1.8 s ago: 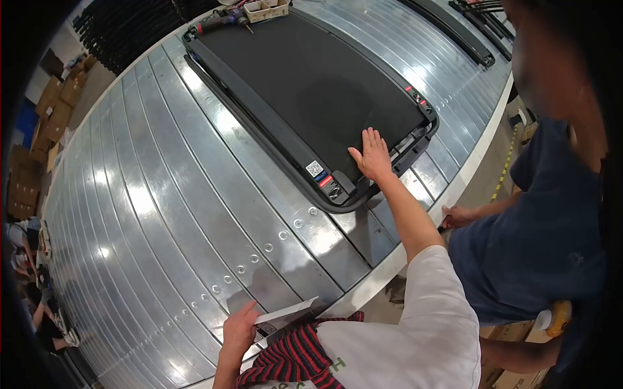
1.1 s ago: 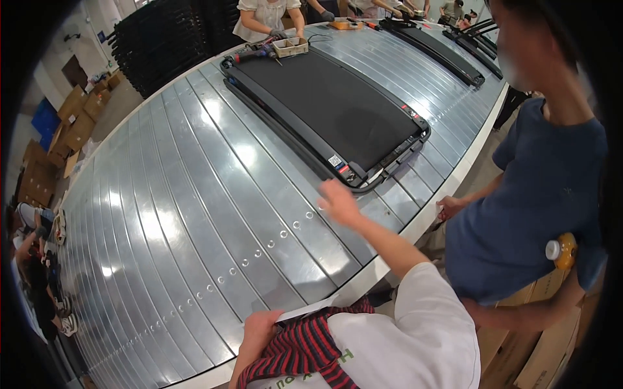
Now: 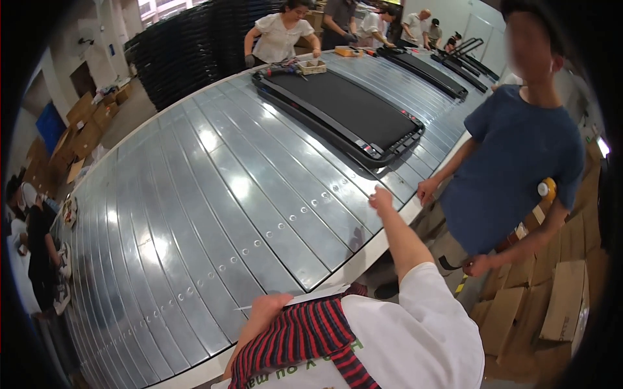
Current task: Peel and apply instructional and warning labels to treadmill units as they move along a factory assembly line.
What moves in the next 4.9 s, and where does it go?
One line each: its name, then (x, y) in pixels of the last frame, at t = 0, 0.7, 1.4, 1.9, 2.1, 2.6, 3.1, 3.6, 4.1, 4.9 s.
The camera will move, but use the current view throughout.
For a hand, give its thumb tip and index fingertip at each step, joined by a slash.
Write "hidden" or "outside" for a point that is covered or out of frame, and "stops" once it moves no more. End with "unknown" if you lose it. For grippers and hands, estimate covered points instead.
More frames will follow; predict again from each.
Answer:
white label backing sheets: (302, 299) (288, 310) (217, 347) outside outside (112, 356) (117, 347) (87, 321) (86, 319) (89, 315)
red and black warning label: hidden hidden hidden outside outside (129, 366) (125, 355) hidden hidden (86, 337)
left hand: (293, 309)/(291, 304) (277, 322)/(274, 321) (212, 383)/(211, 377) outside outside (112, 367)/(118, 360) (112, 342)/(120, 340) (89, 326)/(97, 326) (88, 324)/(96, 324) (92, 322)/(96, 320)
right hand: (371, 190)/(371, 192) (275, 254)/(283, 259) (221, 333)/(222, 337) (163, 385)/(163, 382) (152, 380)/(151, 377) (127, 360)/(119, 350) (92, 322)/(88, 318) (99, 333)/(99, 328) (97, 328)/(99, 327) (88, 334)/(85, 331)

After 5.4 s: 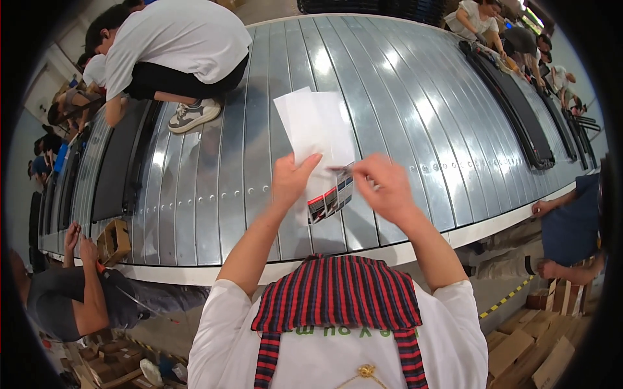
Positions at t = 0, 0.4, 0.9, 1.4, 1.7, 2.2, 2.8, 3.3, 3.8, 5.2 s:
white label backing sheets: (319, 151) (342, 164) (346, 162) (336, 206) (311, 232) (301, 241) (266, 255) (241, 253) (243, 249) (214, 253)
red and black warning label: (339, 169) (389, 113) (385, 110) (356, 143) (307, 198) (294, 216) (255, 233) (226, 234) (221, 227) (192, 235)
left hand: (323, 161)/(323, 155) (324, 176)/(325, 170) (325, 172)/(322, 164) (317, 215)/(314, 210) (304, 233)/(302, 226) (298, 245)/(300, 238) (270, 256)/(272, 249) (250, 256)/(250, 249) (249, 252)/(250, 250) (231, 256)/(234, 252)
right hand: (357, 179)/(356, 170) (382, 154)/(386, 132) (376, 149)/(382, 129) (371, 207)/(372, 154) (340, 232)/(325, 200) (329, 242)/(308, 220) (288, 257)/(267, 234) (253, 257)/(236, 233) (247, 253)/(230, 228) (217, 260)/(198, 237)

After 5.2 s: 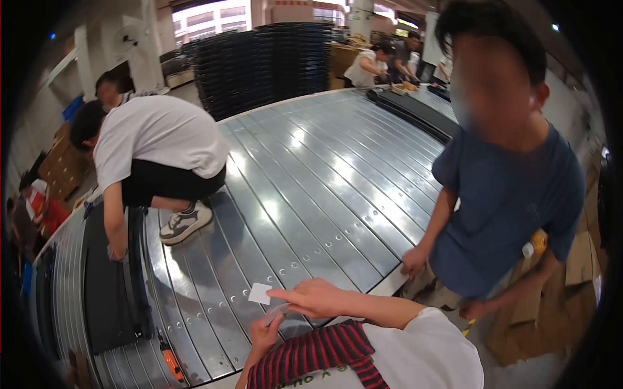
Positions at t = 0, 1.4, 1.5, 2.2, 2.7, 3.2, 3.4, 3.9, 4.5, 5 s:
white label backing sheets: (274, 314) (255, 313) (253, 313) (239, 308) (214, 314) (216, 344) (229, 349) (248, 366) (217, 366) (247, 332)
red and black warning label: (261, 293) (243, 296) (243, 295) (257, 262) (261, 284) (265, 302) (272, 311) hidden hidden hidden
left hand: (282, 318)/(282, 315) (248, 325)/(247, 319) (246, 325)/(246, 319) (228, 325)/(220, 317) (214, 335)/(208, 330) (216, 354)/(214, 350) (228, 362)/(229, 357) (238, 381)/(241, 380) (209, 377)/(216, 375) (242, 350)/(243, 349)
right hand: (291, 309)/(272, 291) (274, 315)/(252, 294) (274, 314)/(252, 293) (273, 306)/(263, 269) (266, 328)/(254, 309) (278, 308)/(274, 304) (283, 318)/(280, 315) (266, 349)/(264, 344) unknown

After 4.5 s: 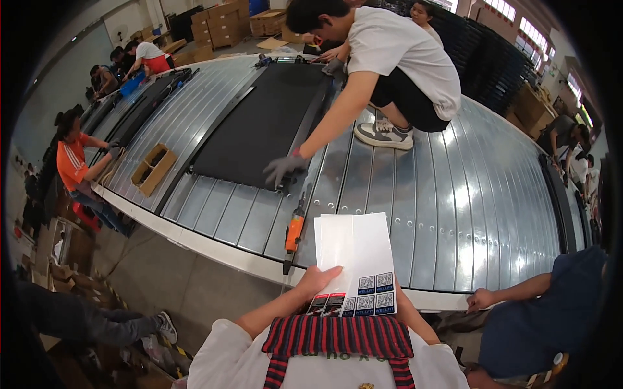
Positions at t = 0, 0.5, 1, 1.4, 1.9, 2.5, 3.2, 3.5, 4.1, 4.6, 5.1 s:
white label backing sheets: (353, 265) (399, 254) (384, 230) (407, 257) (406, 259) (406, 261) (384, 252) (378, 233) (383, 227) (371, 221) (360, 224)
left hand: (340, 268)/(338, 270) (388, 266)/(379, 265) (373, 235)/(369, 242) (393, 255)/(384, 265) (390, 265)/(386, 267) (388, 273)/(381, 274) (368, 253)/(363, 257) (363, 233)/(360, 232) (371, 230)/(366, 225) (362, 223)/(355, 218) (349, 229)/(345, 224)

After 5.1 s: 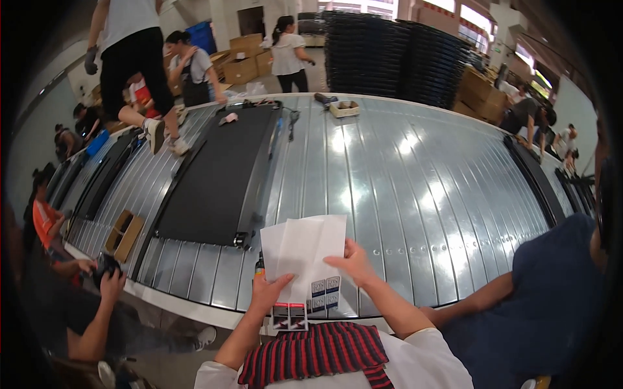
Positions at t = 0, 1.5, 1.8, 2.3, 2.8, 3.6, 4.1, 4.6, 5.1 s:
white label backing sheets: (303, 269) (270, 307) (275, 310) (281, 336) (248, 359) (231, 374) (238, 371) (247, 371) (252, 369)
red and black warning label: hidden hidden hidden hidden (233, 344) (219, 359) (223, 355) (232, 360) (235, 357)
left hand: (291, 277)/(289, 272) (260, 318)/(254, 316) (264, 321)/(260, 320) (275, 347)/(271, 347) (240, 367)/(240, 365) (225, 378)/(224, 375) (229, 375)/(229, 374) (237, 378)/(238, 377) (241, 377)/(242, 373)
right hand: (326, 262)/(331, 244) (282, 307)/(272, 288) (287, 313)/(283, 296) (289, 332)/(280, 317) (254, 358)/(244, 343) (236, 373)/(227, 359) (242, 371)/(232, 356) (256, 372)/(242, 359) (258, 369)/(244, 356)

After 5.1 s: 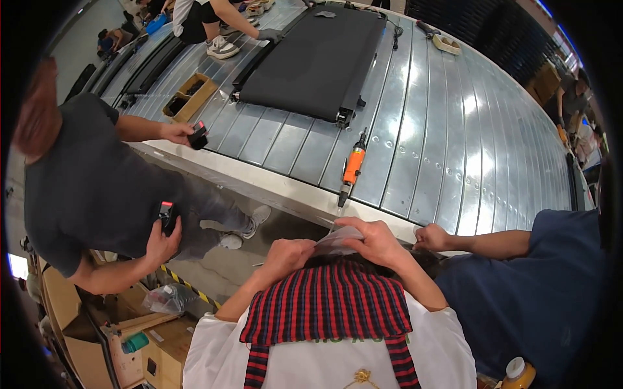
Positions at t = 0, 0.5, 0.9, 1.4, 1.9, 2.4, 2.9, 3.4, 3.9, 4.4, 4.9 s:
white label backing sheets: (335, 242) (321, 256) (285, 288) (268, 305) (288, 299) (303, 301) (294, 297) (300, 297) (307, 301) (348, 314) (371, 320)
red and black warning label: (326, 222) (318, 248) hidden hidden hidden (305, 286) (289, 284) (296, 287) (323, 287) (359, 296) (382, 305)
left hand: (314, 251)/(314, 247) (314, 267)/(316, 263) (284, 298)/(286, 290) (265, 310)/(269, 303) (283, 306)/(282, 297) (294, 307)/(291, 300) (286, 302)/(288, 294) (289, 300)/(289, 291) (265, 304)/(260, 292) outside outside
right hand: (347, 241)/(340, 221) (337, 254)/(321, 236) (298, 289)/(281, 275) (275, 310)/(262, 296) (302, 305)/(293, 289) (321, 304)/(315, 289) (307, 304)/(305, 288) (312, 306)/(309, 291) (334, 306)/(334, 292) (369, 316)/(370, 301) (388, 322)/(390, 307)

